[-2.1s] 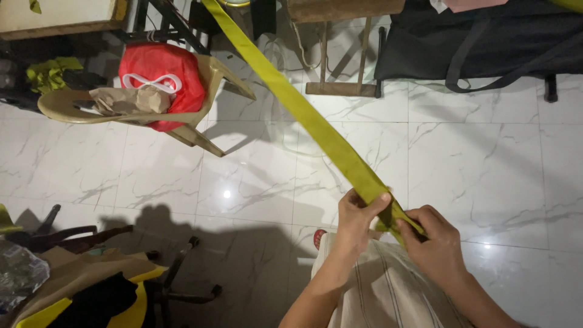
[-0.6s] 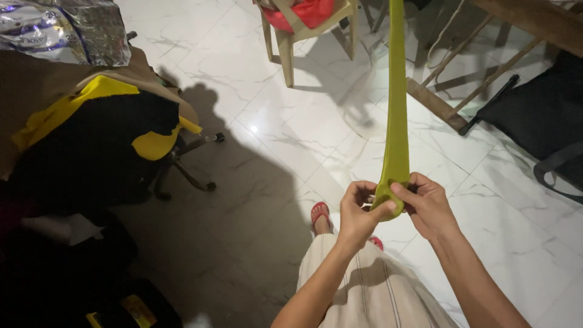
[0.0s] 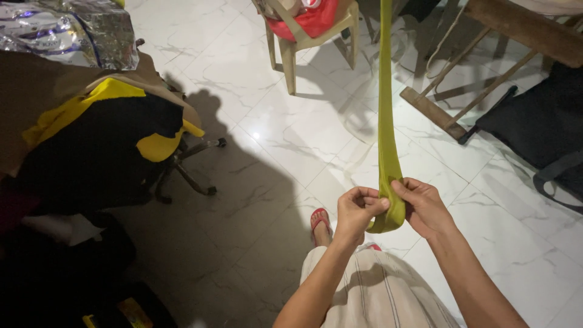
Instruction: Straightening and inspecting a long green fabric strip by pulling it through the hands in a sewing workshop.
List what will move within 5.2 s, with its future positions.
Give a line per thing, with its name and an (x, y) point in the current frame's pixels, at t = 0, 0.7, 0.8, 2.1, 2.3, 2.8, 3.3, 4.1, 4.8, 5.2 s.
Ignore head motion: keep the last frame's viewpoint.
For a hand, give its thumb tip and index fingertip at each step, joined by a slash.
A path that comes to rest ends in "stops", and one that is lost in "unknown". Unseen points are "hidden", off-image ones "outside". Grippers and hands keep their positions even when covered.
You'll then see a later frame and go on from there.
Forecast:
long green fabric strip: (386, 128) (380, 121) (380, 120) (380, 131) (377, 133) (398, 148) (401, 156) (373, 163) (373, 164) (369, 165)
left hand: (391, 202)/(379, 195) (376, 196)/(370, 193) (373, 195)/(367, 188) (376, 195)/(372, 195) (375, 196)/(371, 194) (390, 239)/(388, 245) (399, 244)/(378, 232) (374, 231)/(366, 228) (375, 245)/(367, 236) (373, 252)/(366, 242)
right hand: (393, 180)/(393, 188) (384, 184)/(382, 188) (383, 185)/(382, 188) (380, 201)/(383, 203) (381, 210)/(380, 215) (400, 211)/(409, 226) (402, 218)/(395, 216) (374, 219)/(369, 220) (376, 223)/(375, 225) (370, 226)/(371, 228)

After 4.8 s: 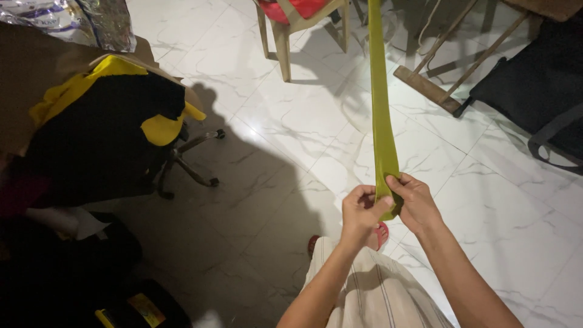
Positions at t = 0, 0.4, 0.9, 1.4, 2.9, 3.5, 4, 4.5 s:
long green fabric strip: (382, 118) (377, 120) (366, 132) (370, 140) (373, 160) (378, 152) (380, 135) (382, 136)
left hand: (389, 197)/(380, 191) (387, 205)/(379, 196) (377, 211)/(362, 198) (377, 234)/(363, 221) (369, 208)/(377, 211) (384, 214)/(374, 215) (388, 219)/(380, 213) (387, 222)/(383, 221)
right hand: (388, 176)/(387, 179) (383, 179)/(384, 182) (377, 212)/(369, 216) (368, 224)/(376, 228) (380, 246)/(373, 245) (402, 230)/(392, 232) (385, 218)/(397, 224) (395, 213)/(393, 222)

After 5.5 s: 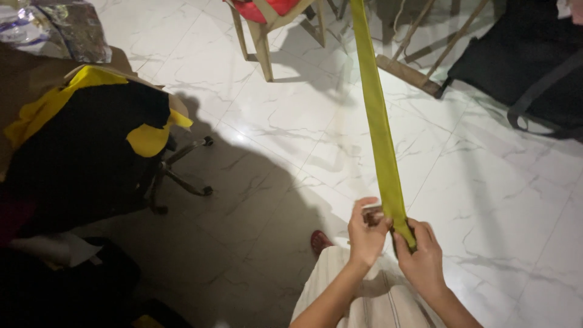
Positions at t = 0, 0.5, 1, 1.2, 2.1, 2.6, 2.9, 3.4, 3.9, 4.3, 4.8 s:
long green fabric strip: (380, 132) (371, 135) (378, 137) (376, 144) (369, 143) (367, 146) (372, 143) (377, 142) (374, 158) (369, 166) (362, 187)
left hand: (388, 218)/(381, 204) (382, 212)/(391, 216) (401, 226)/(388, 224) (397, 231)/(385, 227) (377, 217)/(373, 215) (382, 221)/(373, 217) (388, 224)/(379, 220) (398, 234)/(381, 231) (386, 246)/(380, 246) (377, 251)/(374, 249) (363, 306)/(354, 299)
right hand: (399, 235)/(404, 223) (393, 257)/(389, 257) (397, 210)/(396, 212) (398, 208)/(392, 211) (381, 215)/(376, 212) (389, 221)/(385, 226) (387, 223)/(394, 229) (392, 222)/(397, 225) (395, 244)/(383, 250) (385, 251)/(377, 261) (371, 206)/(362, 213)

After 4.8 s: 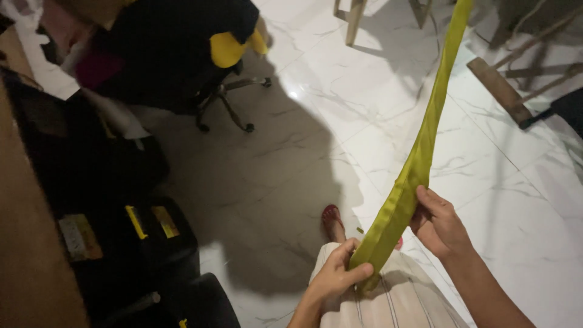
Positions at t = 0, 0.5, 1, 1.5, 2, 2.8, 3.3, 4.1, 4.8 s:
long green fabric strip: (419, 164) (358, 157) (349, 168) (307, 184) (306, 196) (332, 165) (337, 164) (370, 112) (379, 104)
left hand: (373, 267)/(365, 259) (318, 279)/(313, 273) (300, 286)/(293, 291) (267, 287)/(268, 281) (263, 296)/(268, 294) (315, 206)/(311, 208) (317, 214)/(313, 213) (339, 176)/(332, 169) (349, 174)/(345, 169)
right hand: (417, 188)/(404, 192) (351, 203)/(341, 202) (336, 212)/(326, 210) (296, 224)/(289, 219) (287, 256)/(281, 256) (291, 251)/(293, 241) (304, 245)/(302, 245) (351, 170)/(351, 177) (360, 151)/(361, 153)

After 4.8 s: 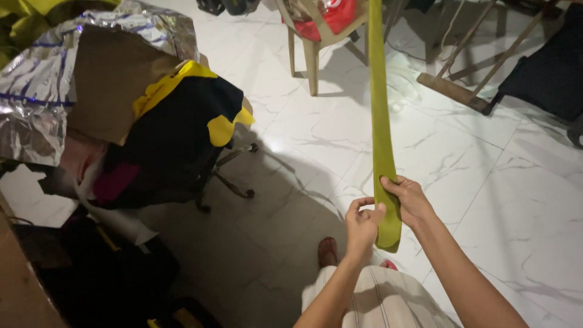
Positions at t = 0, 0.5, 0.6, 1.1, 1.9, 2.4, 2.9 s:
long green fabric strip: (382, 134) (375, 119) (378, 119) (377, 126) (377, 134) (378, 147) (380, 149)
left hand: (382, 203)/(375, 200) (373, 182)/(371, 181) (372, 182)/(370, 182) (379, 190)/(373, 187) (377, 214)/(370, 210) (381, 221)/(374, 217) (370, 200)/(369, 192)
right hand: (381, 179)/(381, 181) (385, 172)/(377, 175) (387, 173)/(377, 174) (388, 183)/(377, 183) (387, 199)/(377, 196) (383, 220)/(373, 215) (384, 224)/(378, 218)

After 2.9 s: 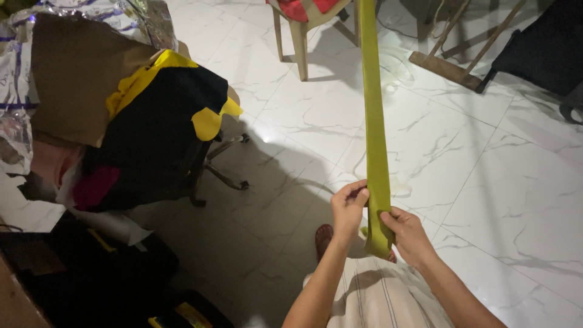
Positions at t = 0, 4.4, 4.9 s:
long green fabric strip: (375, 137) (376, 87) (368, 154)
left hand: (367, 190)/(366, 181) (350, 237)/(348, 233) (369, 248)/(365, 248)
right hand: (382, 213)/(376, 207) (372, 236)/(372, 236) (380, 235)/(367, 239)

